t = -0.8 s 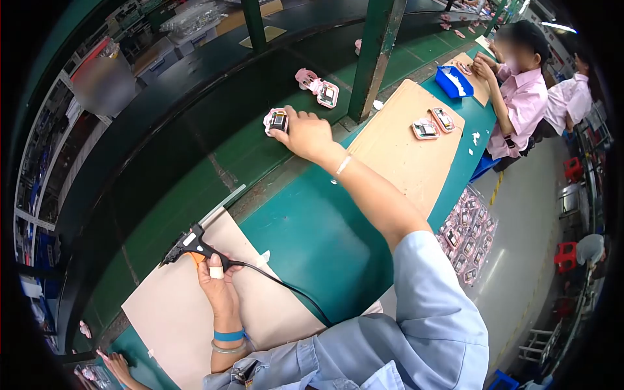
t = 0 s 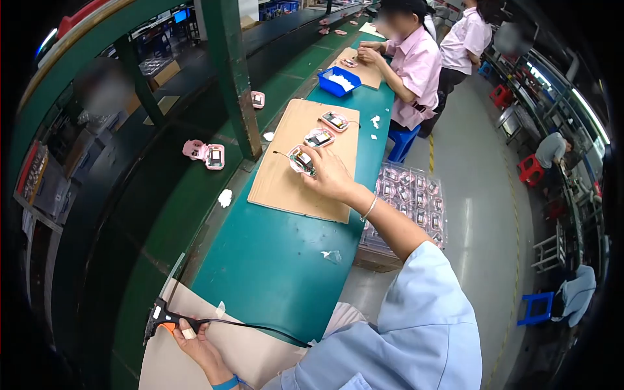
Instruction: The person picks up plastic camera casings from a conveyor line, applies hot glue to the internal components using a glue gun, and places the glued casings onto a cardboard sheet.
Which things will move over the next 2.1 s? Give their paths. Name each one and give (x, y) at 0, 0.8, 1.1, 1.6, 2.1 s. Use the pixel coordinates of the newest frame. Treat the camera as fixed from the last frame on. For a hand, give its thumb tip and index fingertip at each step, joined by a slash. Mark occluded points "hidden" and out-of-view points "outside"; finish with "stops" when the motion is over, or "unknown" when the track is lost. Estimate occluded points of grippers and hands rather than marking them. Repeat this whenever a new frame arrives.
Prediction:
black hot glue gun: (161, 316) (209, 304) (222, 262) (252, 216) (256, 221)
pink camera casing: (302, 161) (317, 164) stops
open pink camera casing with cover: (207, 154) (207, 154) (207, 154) (207, 154) (184, 187)
left hand: (180, 321)/(180, 317) (231, 329)/(232, 320) (229, 328)/(233, 316) (152, 181)/(151, 173) (176, 180)/(175, 179)
right hand: (302, 177)/(300, 150) (226, 327)/(225, 332) (224, 286)/(207, 275) (253, 237)/(240, 234) (262, 243)/(245, 242)

